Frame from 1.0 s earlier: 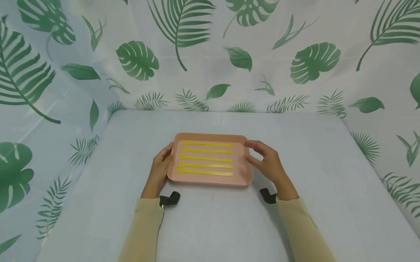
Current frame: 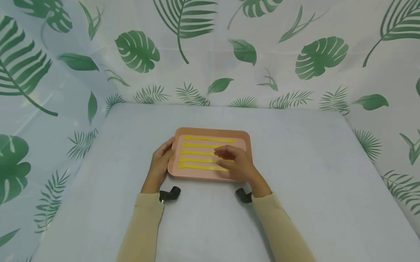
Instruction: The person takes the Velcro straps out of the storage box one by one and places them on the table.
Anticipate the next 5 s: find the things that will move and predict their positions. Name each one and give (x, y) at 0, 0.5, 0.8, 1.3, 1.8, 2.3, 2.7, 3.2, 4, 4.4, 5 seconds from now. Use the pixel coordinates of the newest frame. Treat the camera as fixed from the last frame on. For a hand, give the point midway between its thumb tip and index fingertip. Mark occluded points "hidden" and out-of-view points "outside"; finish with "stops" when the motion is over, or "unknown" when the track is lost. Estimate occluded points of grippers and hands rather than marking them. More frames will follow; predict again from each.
yellow Velcro strap: (205, 167) (205, 167) (205, 168) (206, 170) (209, 165) (227, 163) (236, 161) (254, 157) (266, 153) (266, 155) (269, 159)
right hand: (223, 157) (219, 164) (222, 168) (223, 170) (225, 167) (236, 156) (244, 152) (258, 152) (271, 145) (270, 148) (271, 153)

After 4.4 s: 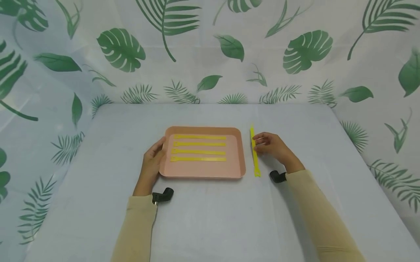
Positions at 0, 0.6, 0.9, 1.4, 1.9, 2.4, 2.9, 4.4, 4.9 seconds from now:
right hand: (260, 144) (261, 149) (263, 151) (264, 151) (264, 144) (263, 137) (253, 130) (210, 149) (209, 159)

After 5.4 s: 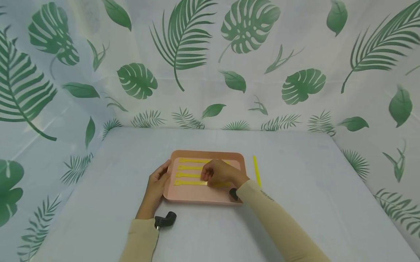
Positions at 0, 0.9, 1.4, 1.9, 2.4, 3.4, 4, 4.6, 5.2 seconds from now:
yellow Velcro strap: (202, 183) (205, 177) (209, 164) (222, 166) (233, 164) (262, 164) (275, 170) (279, 179) (278, 180)
right hand: (214, 182) (216, 178) (220, 168) (227, 162) (236, 159) (264, 158) (276, 164) (277, 172) (277, 177)

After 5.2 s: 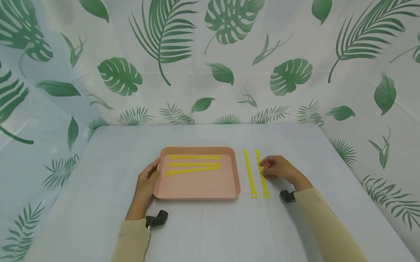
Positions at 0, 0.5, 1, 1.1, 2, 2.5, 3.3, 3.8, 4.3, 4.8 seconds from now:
yellow Velcro strap: (192, 170) (192, 170) (192, 170) (192, 170) (192, 170) (192, 170) (192, 170) (192, 170) (196, 168) (206, 169)
right hand: (267, 170) (265, 160) (254, 154) (251, 153) (225, 152) (213, 156) (204, 167) (205, 168) (209, 167) (213, 163)

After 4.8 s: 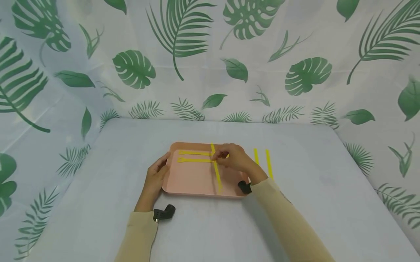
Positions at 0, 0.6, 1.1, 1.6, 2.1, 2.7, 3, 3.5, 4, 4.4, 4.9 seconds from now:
yellow Velcro strap: (216, 167) (225, 160) (236, 160) (250, 160) (262, 162) (280, 167) (284, 172) (286, 174) stops
right hand: (223, 161) (230, 153) (242, 153) (257, 153) (269, 155) (285, 159) (289, 163) (291, 166) (290, 168) (291, 166) (282, 156)

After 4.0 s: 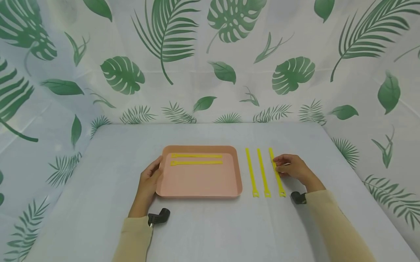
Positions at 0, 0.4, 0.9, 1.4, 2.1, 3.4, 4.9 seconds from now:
right hand: (281, 166) (281, 163) (272, 154) (260, 151) (241, 147) (209, 156) (209, 162)

